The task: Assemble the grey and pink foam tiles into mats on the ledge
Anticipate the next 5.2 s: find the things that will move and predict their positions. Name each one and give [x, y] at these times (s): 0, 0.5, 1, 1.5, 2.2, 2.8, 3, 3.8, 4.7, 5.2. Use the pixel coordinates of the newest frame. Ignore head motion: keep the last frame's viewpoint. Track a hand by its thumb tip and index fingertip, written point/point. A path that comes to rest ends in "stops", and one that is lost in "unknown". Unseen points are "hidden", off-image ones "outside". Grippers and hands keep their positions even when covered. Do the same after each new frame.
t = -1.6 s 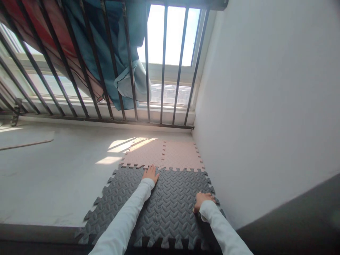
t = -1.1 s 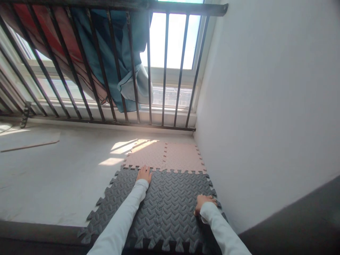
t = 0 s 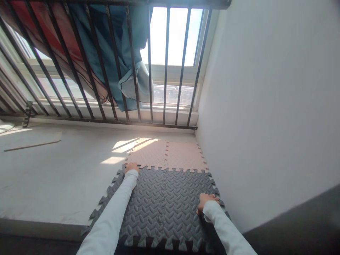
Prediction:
left hand: [138, 167]/[137, 166] [136, 166]/[136, 167] [136, 169]/[137, 167] [136, 170]/[135, 167] [132, 171]/[132, 165] [148, 168]/[147, 161] [165, 164]/[163, 158] [167, 159]/[168, 155] [168, 151]/[169, 147] [169, 149]/[169, 143]

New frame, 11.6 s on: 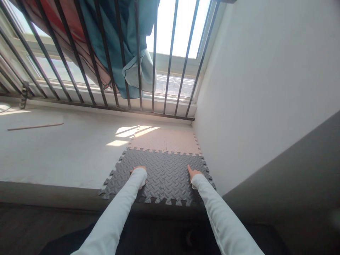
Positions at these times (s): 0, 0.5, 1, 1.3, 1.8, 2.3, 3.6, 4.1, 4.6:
grey foam tile: [138, 171] [138, 171] [138, 171] [138, 171] [139, 170] [139, 171] [113, 148] [63, 156] [76, 159]
right hand: [192, 184]/[188, 165] [193, 184]/[188, 166] [192, 184]/[188, 166] [192, 184]/[188, 168] [192, 183]/[187, 169] [191, 184]/[187, 170] [185, 180]/[187, 170] [185, 180]/[187, 170] unknown

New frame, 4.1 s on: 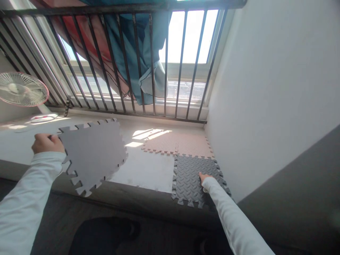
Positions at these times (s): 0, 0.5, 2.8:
grey foam tile: [95, 153] [104, 155] [106, 155]
pink foam tile: [161, 141] [161, 141] [155, 122]
left hand: [56, 140]/[51, 136] [109, 165]/[115, 164] [145, 113]/[142, 115]

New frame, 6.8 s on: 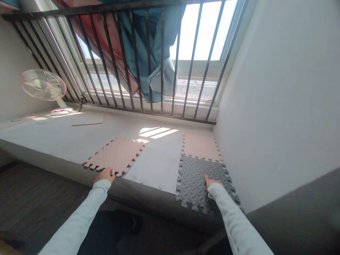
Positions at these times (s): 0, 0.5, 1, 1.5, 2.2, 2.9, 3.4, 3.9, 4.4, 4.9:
pink foam tile: [201, 147] [201, 147] [201, 147] [201, 147] [202, 146] [192, 135] [163, 152] [162, 160] [162, 158] [137, 132]
left hand: [113, 175]/[112, 175] [160, 154]/[162, 153] [183, 156]/[185, 154] [183, 156]/[185, 153] [184, 148]/[189, 147] [181, 125]/[182, 127] [137, 150]/[144, 147] [160, 177]/[161, 177] [163, 174]/[162, 172] [130, 132]/[127, 131]
right hand: [201, 185]/[205, 177] [201, 189]/[203, 176] [197, 197]/[201, 176] [197, 199]/[200, 175] [198, 199]/[200, 175] [197, 198]/[200, 174] [200, 196]/[201, 174] stops

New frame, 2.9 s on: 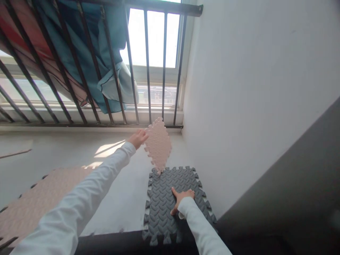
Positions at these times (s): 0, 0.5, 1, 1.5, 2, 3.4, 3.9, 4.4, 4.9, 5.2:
pink foam tile: [158, 145] [122, 176] [121, 187] [122, 184] [67, 163] [36, 208] [37, 207] [32, 207] stops
left hand: [143, 136]/[145, 138] [81, 184]/[94, 176] [122, 212]/[123, 210] [125, 205]/[125, 202] [59, 164]/[54, 164] [22, 238]/[22, 238] [24, 234]/[31, 229] [57, 231]/[72, 223] [59, 226]/[71, 222] [64, 223]/[72, 223]

